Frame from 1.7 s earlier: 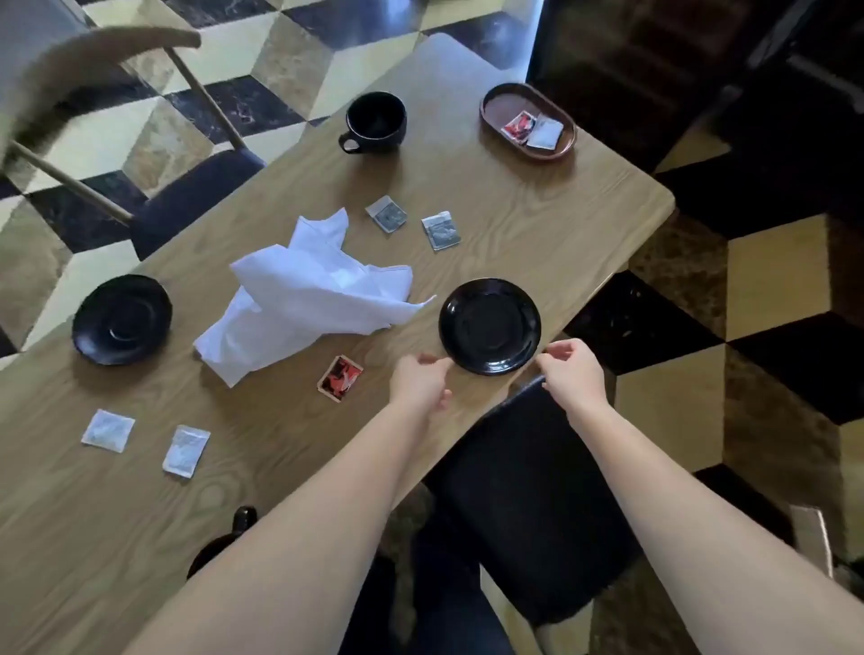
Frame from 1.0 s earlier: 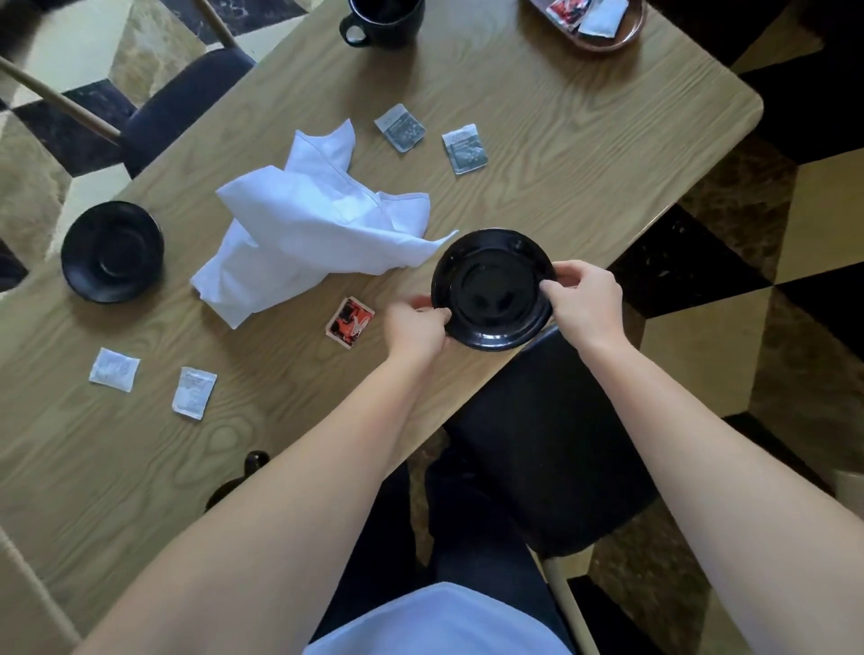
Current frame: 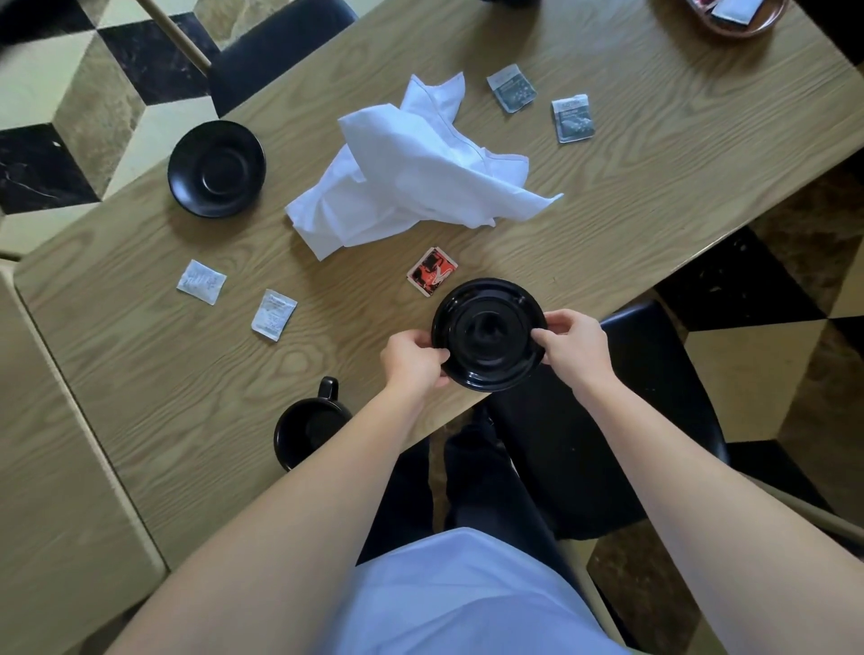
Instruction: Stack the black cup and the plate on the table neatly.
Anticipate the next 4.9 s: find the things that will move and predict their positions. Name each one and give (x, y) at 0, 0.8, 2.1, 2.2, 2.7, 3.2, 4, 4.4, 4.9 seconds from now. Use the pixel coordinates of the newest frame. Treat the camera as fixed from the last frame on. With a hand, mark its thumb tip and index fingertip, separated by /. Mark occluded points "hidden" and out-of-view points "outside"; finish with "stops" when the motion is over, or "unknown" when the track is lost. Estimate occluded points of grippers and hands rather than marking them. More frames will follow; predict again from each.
matte black saucer: (216, 169) (216, 169) (321, 73) (328, 71) (319, 86) (312, 84) stops
black cup: (313, 434) (313, 434) (313, 434) (313, 434) (313, 434) (313, 434) (313, 434) (313, 437) (402, 395)
left hand: (444, 357)/(427, 338) (204, 240)/(198, 231) (288, 106)/(279, 90) (292, 101)/(289, 90) (282, 116)/(274, 107) (257, 103)/(252, 121) (321, 378)/(310, 381) (292, 425)/(311, 402) (382, 368)/(385, 339)
right hand: (533, 331)/(535, 320) (271, 173)/(279, 176) (373, 76)/(374, 69) (377, 73)/(377, 67) (366, 86)/(366, 78) (335, 53)/(352, 48) (341, 415)/(361, 402) (343, 446)/(358, 429) (437, 389)/(422, 390)

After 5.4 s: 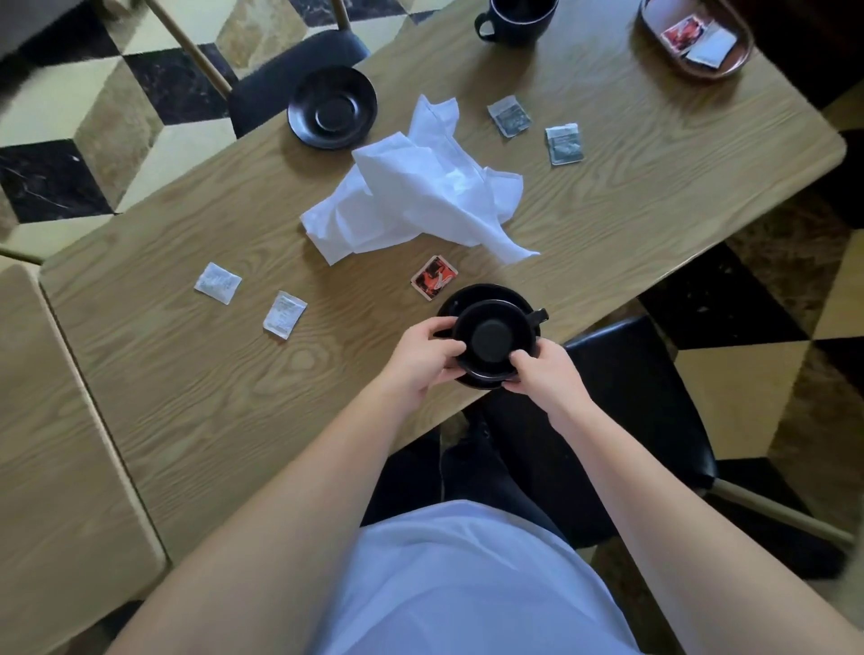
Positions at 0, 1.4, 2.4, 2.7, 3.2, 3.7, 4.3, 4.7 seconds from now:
black cup: (521, 16) (521, 16) (506, 5) (405, 9) (329, 79) (325, 89) (324, 88) (317, 73)
left hand: (461, 350)/(461, 324) (426, 157)/(432, 139) (477, 46)/(474, 31) (379, 48)/(375, 48) (310, 115)/(298, 108) (305, 124)/(296, 120) (303, 120)/(292, 113) (333, 167)/(335, 167)
right hand: (517, 353)/(508, 344) (546, 196)/(550, 217) (523, 28)/(530, 1) (430, 33)/(431, 4) (349, 95)/(352, 70) (341, 102)/(345, 78) (333, 93)/(360, 93) (399, 118)/(401, 105)

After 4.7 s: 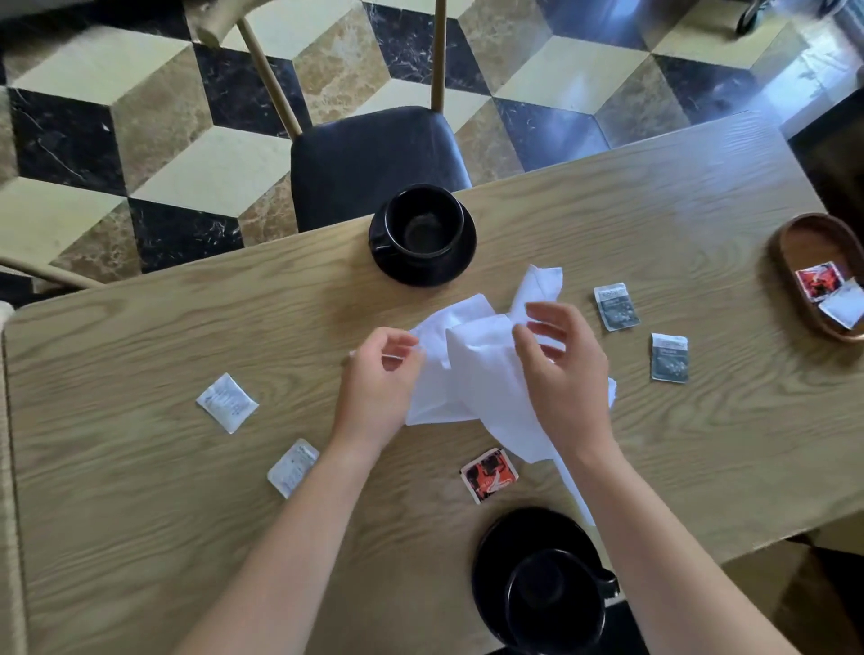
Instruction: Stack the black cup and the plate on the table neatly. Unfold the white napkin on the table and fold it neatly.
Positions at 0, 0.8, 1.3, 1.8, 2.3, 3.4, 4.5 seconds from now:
white cloth napkin: (502, 378) (508, 372) (519, 372) (545, 431) (518, 467) outside outside
left hand: (419, 348)/(419, 344) (475, 380)/(473, 386) (479, 403)/(471, 397) (620, 394)/(576, 404) (531, 410)/(515, 456) outside outside
right hand: (521, 326)/(526, 310) (554, 392)/(566, 403) (593, 384)/(596, 399) (608, 461)/(606, 473) (628, 532)/(695, 563) (191, 372)/(244, 386) outside

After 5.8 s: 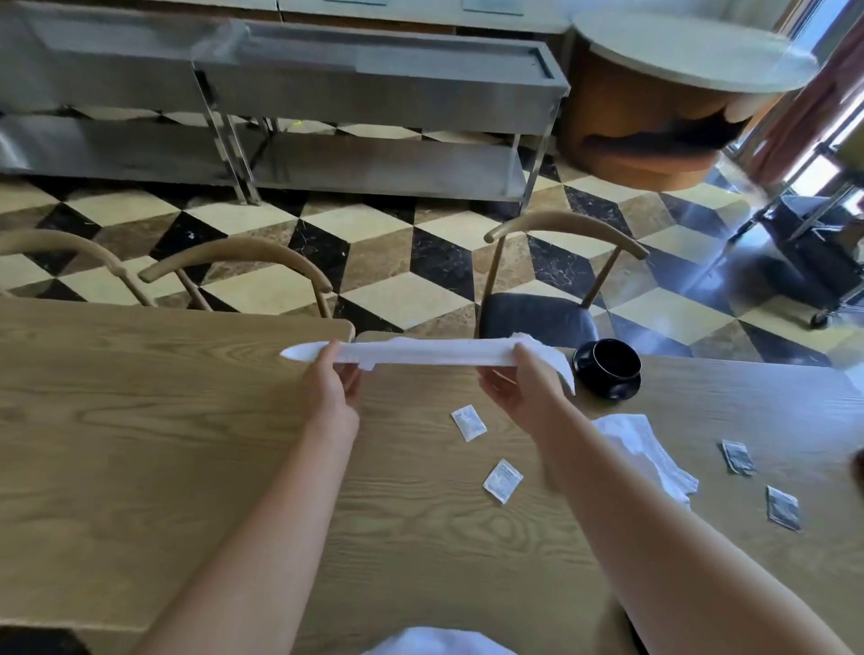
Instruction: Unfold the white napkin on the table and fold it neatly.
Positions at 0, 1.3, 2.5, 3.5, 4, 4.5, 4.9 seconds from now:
white cloth napkin: (432, 352) (437, 488) (448, 433) (448, 449) stops
left hand: (342, 340)/(345, 341) (324, 555)/(335, 564) (345, 409)/(344, 415) (334, 483)/(329, 481) (330, 493)/(328, 488) (345, 445)/(335, 448) (348, 425)/(345, 424)
right hand: (506, 354)/(495, 349) (538, 565)/(538, 570) (530, 415)/(536, 422) (553, 497)/(558, 503) (552, 480)/(554, 488) (545, 442)/(547, 456) (550, 435)/(548, 440)

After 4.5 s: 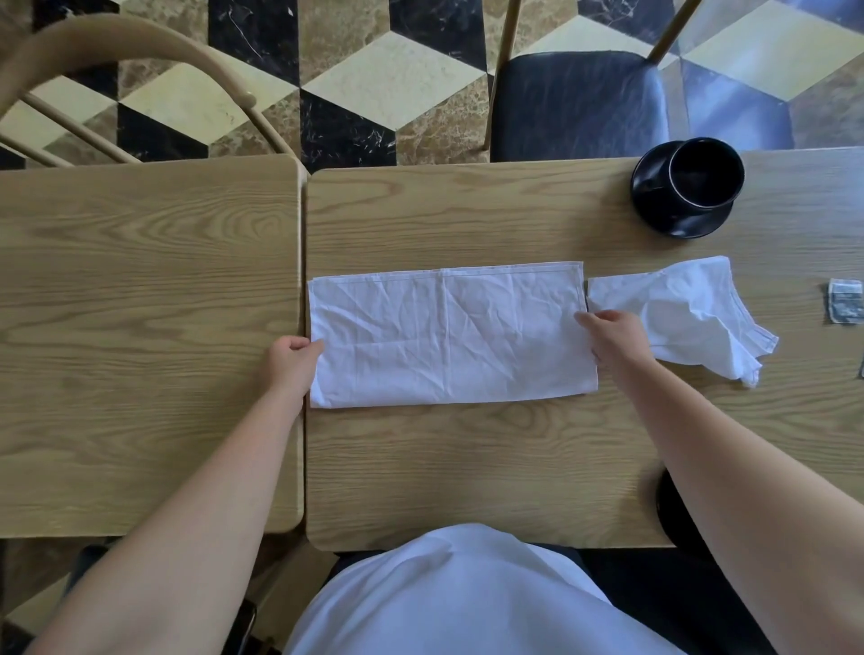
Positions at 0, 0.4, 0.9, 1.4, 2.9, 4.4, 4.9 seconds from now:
white cloth napkin: (450, 335) (449, 332) (450, 332) (451, 331) (448, 347) (368, 220) (405, 345)
left hand: (323, 341)/(312, 344) (321, 315)/(316, 317) (321, 370)/(305, 382) (417, 444)/(423, 386) (537, 378)/(558, 431) (231, 66)/(201, 90) (340, 401)/(321, 413)
right hand: (579, 316)/(580, 332) (586, 302)/(583, 309) (583, 330)/(603, 337) (458, 431)/(449, 384) (546, 379)/(547, 378) (548, 105)/(538, 97) (512, 397)/(501, 396)

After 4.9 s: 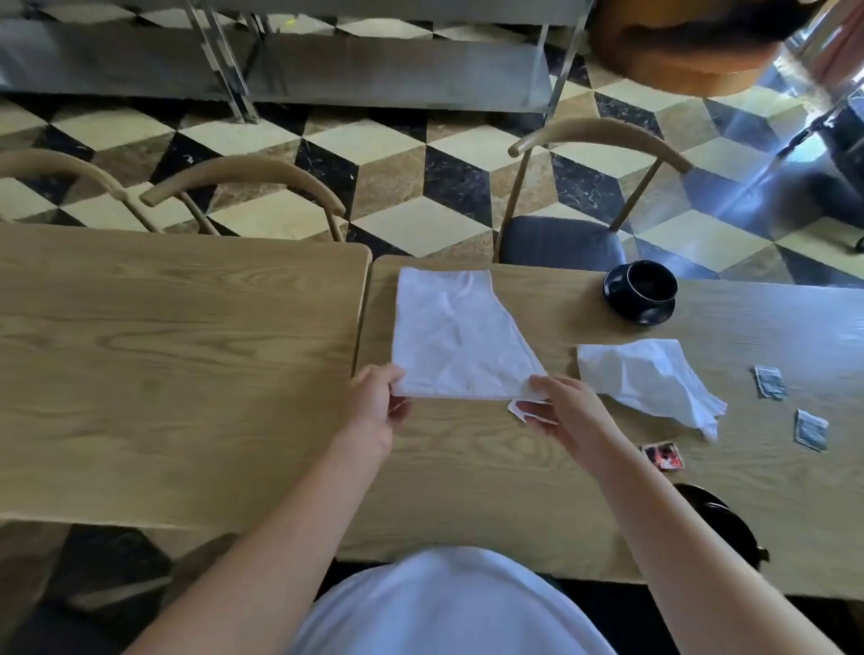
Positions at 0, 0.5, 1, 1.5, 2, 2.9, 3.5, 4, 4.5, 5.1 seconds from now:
white cloth napkin: (456, 338) (448, 408) (453, 369) (447, 358) (447, 358) (446, 358) (447, 360) (446, 361) (448, 363) (446, 432)
left hand: (404, 376)/(392, 378) (391, 488)/(385, 475) (403, 366)/(403, 364) (402, 317)/(399, 321) (399, 312)/(394, 318) (414, 458)/(421, 411) (399, 458)/(393, 413) (408, 411)/(409, 422) (398, 402)/(397, 404) (388, 464)/(375, 461)
right hand: (527, 383)/(518, 386) (514, 506)/(519, 509) (505, 371)/(502, 366) (492, 326)/(498, 331) (496, 316)/(495, 323) (461, 454)/(452, 410) (491, 461)/(491, 416) (499, 401)/(506, 405) (495, 405)/(497, 409) (502, 468)/(506, 471)

